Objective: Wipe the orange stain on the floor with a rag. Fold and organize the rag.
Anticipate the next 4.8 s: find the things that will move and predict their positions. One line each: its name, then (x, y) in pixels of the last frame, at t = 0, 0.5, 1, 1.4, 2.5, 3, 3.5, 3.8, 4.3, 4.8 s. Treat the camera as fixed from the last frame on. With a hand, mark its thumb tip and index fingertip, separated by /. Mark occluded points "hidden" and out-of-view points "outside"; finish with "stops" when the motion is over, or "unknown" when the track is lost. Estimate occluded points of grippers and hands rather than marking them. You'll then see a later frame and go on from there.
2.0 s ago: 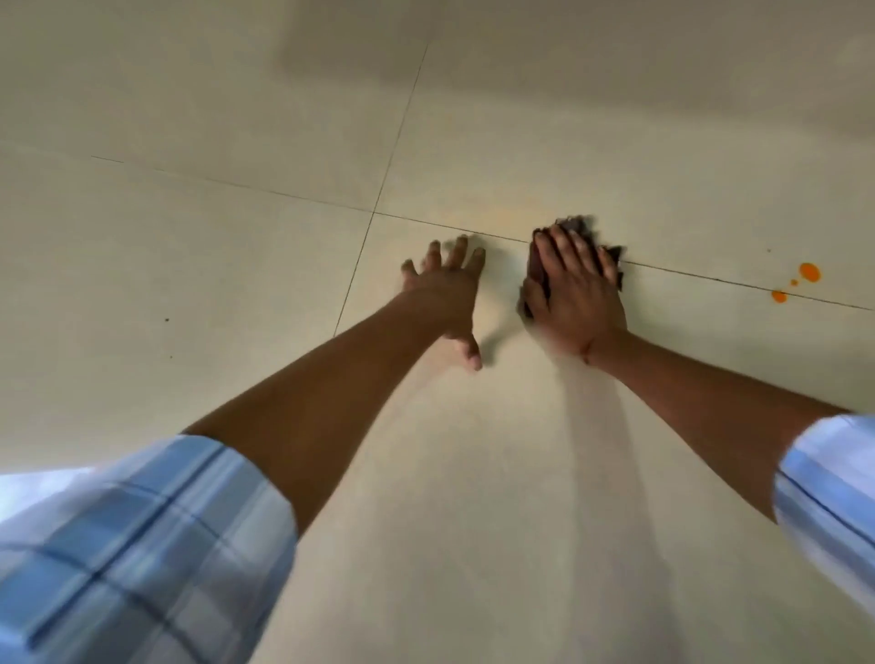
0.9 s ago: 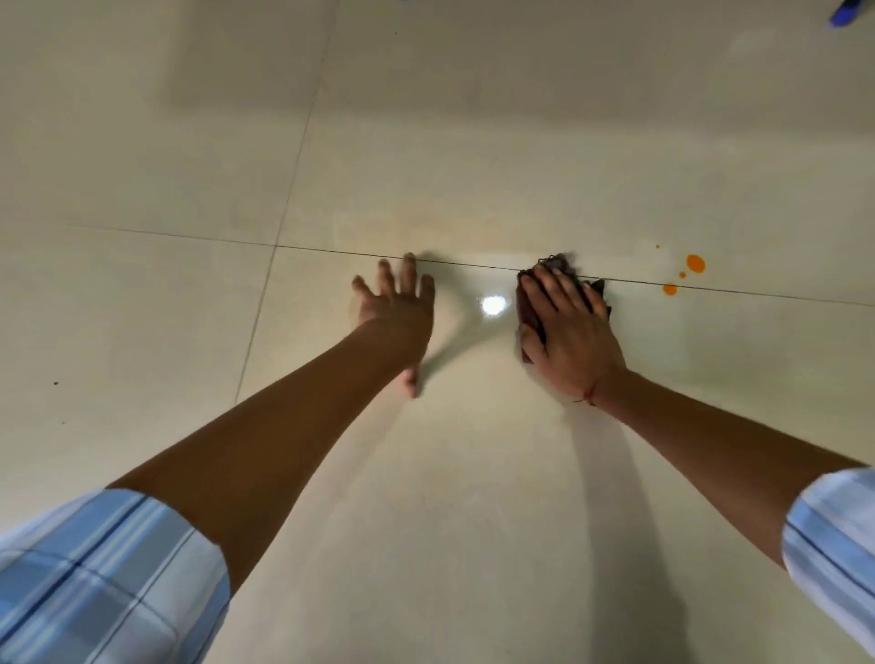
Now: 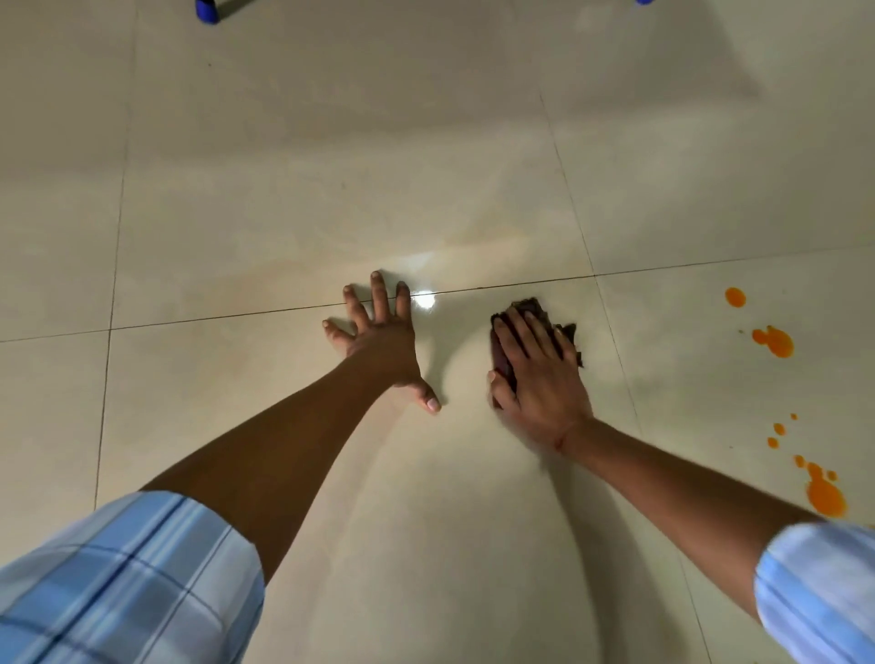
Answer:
dark plaid rag: (533, 348) (555, 355) (438, 470) (345, 549) hidden hidden hidden hidden hidden hidden
left hand: (439, 412)/(396, 281) (435, 407)/(431, 307) (398, 358)/(390, 322) (268, 443)/(317, 481) unknown
right hand: (498, 377)/(499, 327) (513, 372)/(525, 325) (410, 491)/(389, 462) (364, 465)/(328, 515) unknown

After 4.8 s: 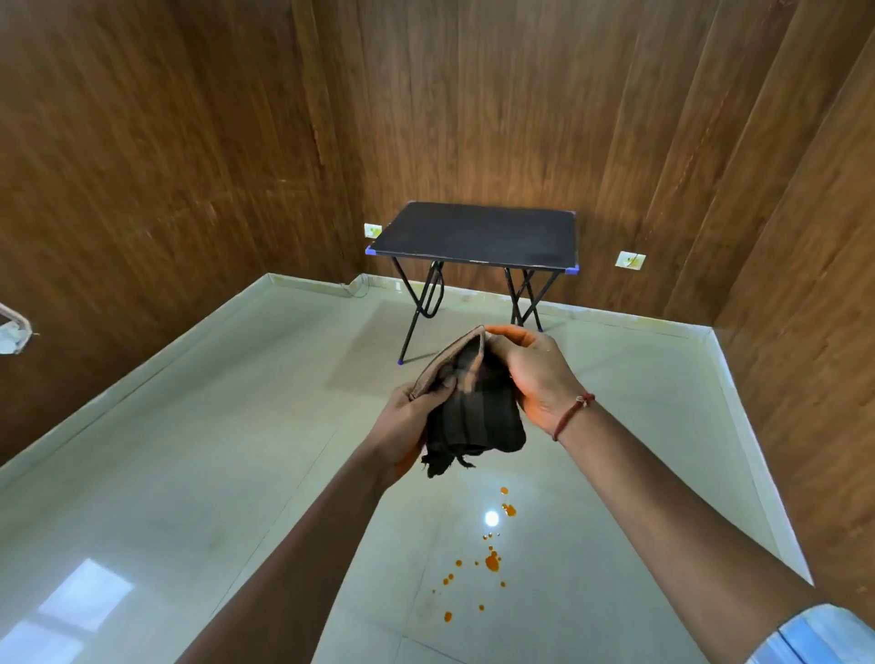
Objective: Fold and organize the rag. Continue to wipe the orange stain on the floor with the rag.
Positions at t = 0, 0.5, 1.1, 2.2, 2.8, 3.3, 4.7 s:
dark plaid rag: (470, 401) (483, 364) (561, 367) (537, 390) (525, 391) (553, 436) (428, 651)
left hand: (453, 378)/(469, 378) (452, 380)/(465, 355) (535, 354)/(564, 351) (520, 351)/(495, 345) (507, 384)/(499, 367) (536, 416)/(533, 403) outside
right hand: (482, 336)/(471, 333) (501, 339)/(498, 330) (555, 318)/(556, 297) (547, 363)/(545, 356) (524, 375)/(530, 375) (551, 429)/(568, 424) (423, 651)/(410, 640)

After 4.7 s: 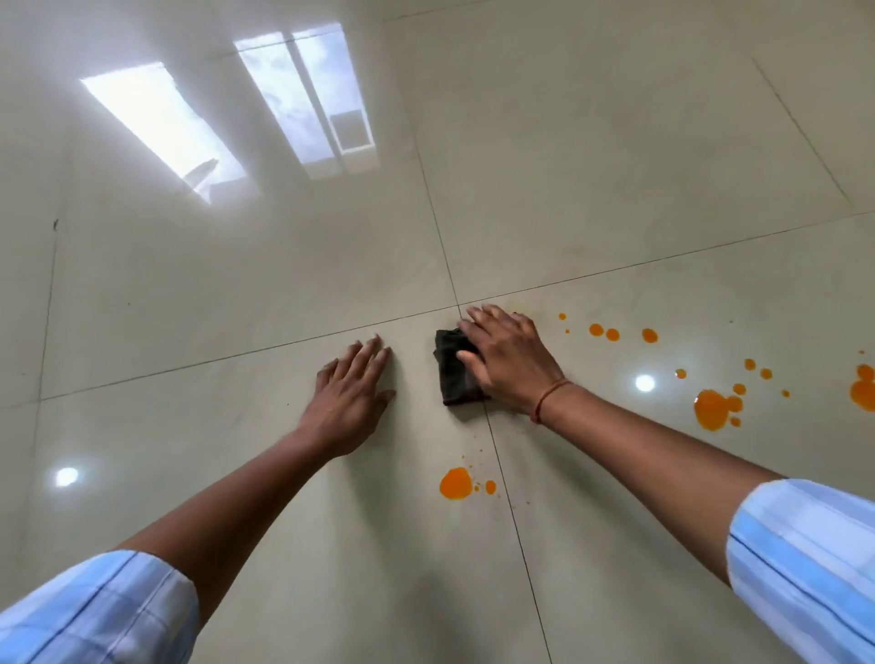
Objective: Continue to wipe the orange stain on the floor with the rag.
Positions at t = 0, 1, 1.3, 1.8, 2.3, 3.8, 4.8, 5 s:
dark plaid rag: (468, 364) (475, 461) (503, 501) (499, 393) (574, 311) (693, 350) (737, 448) (780, 441)
left hand: (388, 389)/(384, 345) (390, 385)/(382, 345) (394, 350)/(385, 310) (447, 324)/(441, 290) (497, 312)/(486, 279) (586, 332)/(591, 291) (663, 362)/(665, 316) (669, 366)/(666, 314)
right hand: (462, 354)/(461, 322) (437, 475)/(437, 414) (462, 529)/(457, 460) (460, 403)/(463, 347) (535, 307)/(559, 268) (650, 340)/(677, 304) (693, 426)/(733, 390) (732, 420)/(769, 388)

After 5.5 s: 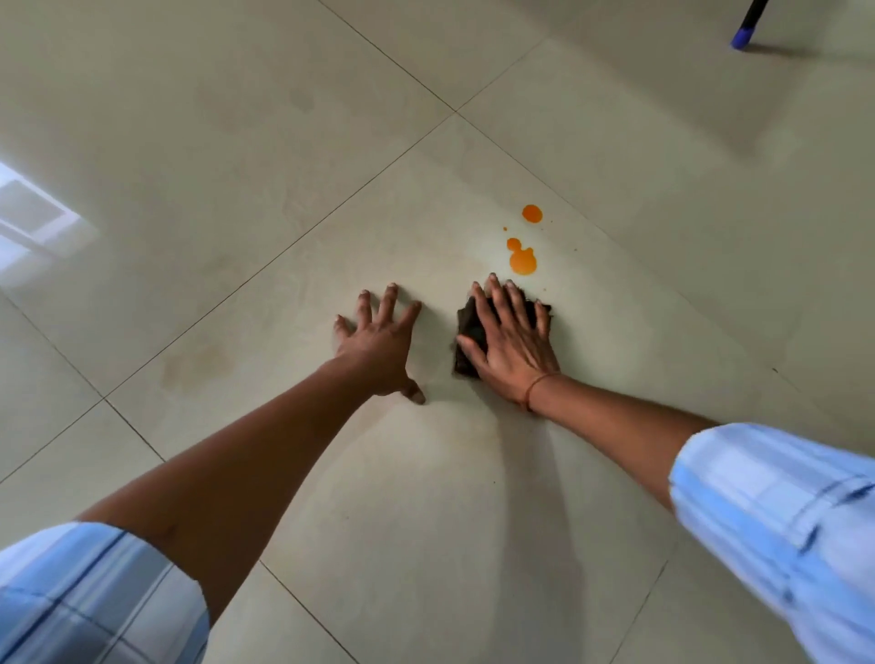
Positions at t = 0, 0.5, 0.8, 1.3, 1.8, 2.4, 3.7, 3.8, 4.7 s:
dark plaid rag: (500, 335) (508, 343) (499, 308) (556, 199) (499, 261) (519, 294) (327, 223) (256, 223) (453, 143)
left hand: (420, 401)/(413, 297) (421, 402)/(453, 293) (445, 359)/(459, 254) (442, 347)/(445, 235) (442, 347)/(443, 234) (380, 372)/(342, 254) (188, 380)/(144, 262) (187, 379)/(144, 262) (337, 259)/(324, 155)
right hand: (462, 335)/(478, 285) (490, 373)/(487, 326) (477, 332)/(483, 286) (523, 206)/(548, 179) (481, 279)/(492, 237) (505, 318)/(497, 276) (313, 250)/(307, 205) (242, 253)/(236, 208) (435, 159)/(447, 132)

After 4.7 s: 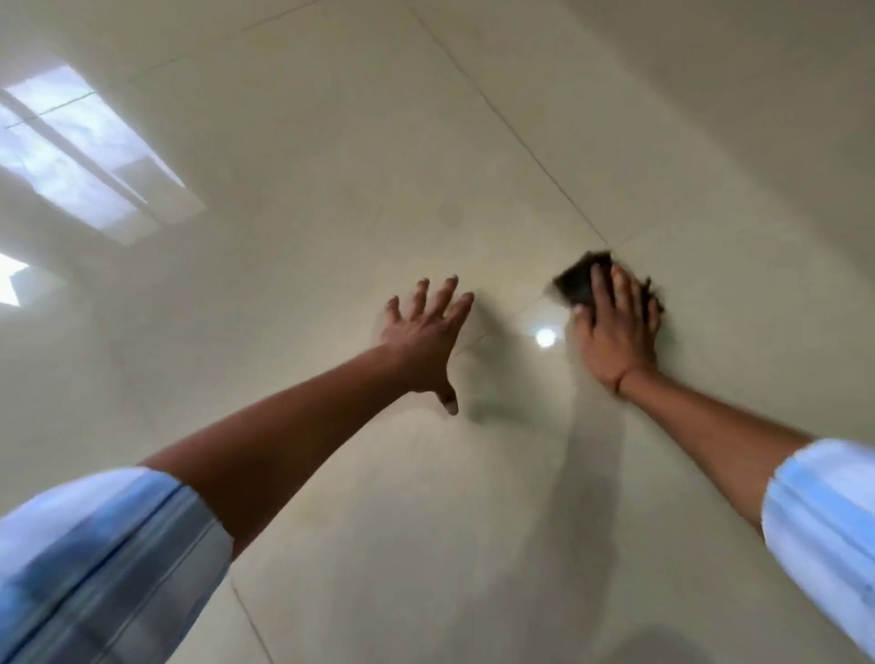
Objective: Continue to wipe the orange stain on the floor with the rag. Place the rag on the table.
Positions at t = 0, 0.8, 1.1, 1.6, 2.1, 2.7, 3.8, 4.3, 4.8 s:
dark plaid rag: (606, 292) (718, 416) (739, 418) (550, 414) (423, 328) (273, 564) (665, 438) (589, 450) (779, 373)
left hand: (456, 413)/(464, 289) (488, 423)/(604, 367) (551, 469)/(609, 368) (502, 416)/(507, 317) (304, 460)/(268, 383) (162, 571)/(154, 511) (547, 444)/(558, 390) (539, 439)/(549, 389) (632, 365)/(635, 377)
right hand: (581, 308)/(599, 274) (695, 426)/(726, 395) (711, 425)/(749, 398) (537, 445)/(540, 391) (409, 362)/(404, 311) (294, 623)/(242, 585) (642, 461)/(657, 418) (574, 475)/(590, 428) (850, 345)/(821, 363)

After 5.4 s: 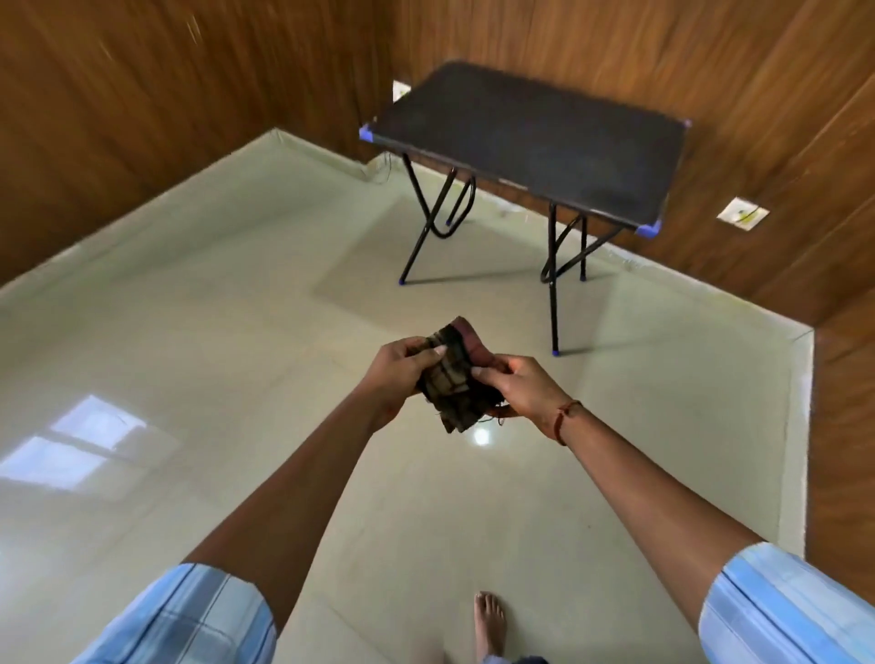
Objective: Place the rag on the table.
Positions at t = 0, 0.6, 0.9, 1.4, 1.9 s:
dark plaid rag: (459, 375) (526, 244) (560, 197) (578, 196) (613, 186)
left hand: (443, 352)/(447, 358) (544, 204)/(540, 197) (572, 173)/(578, 163) (573, 170)/(581, 172) (577, 210)/(587, 200)
right hand: (470, 369)/(468, 372) (557, 219)/(549, 219) (585, 173)/(583, 176) (608, 185)/(595, 184) (610, 214)/(612, 208)

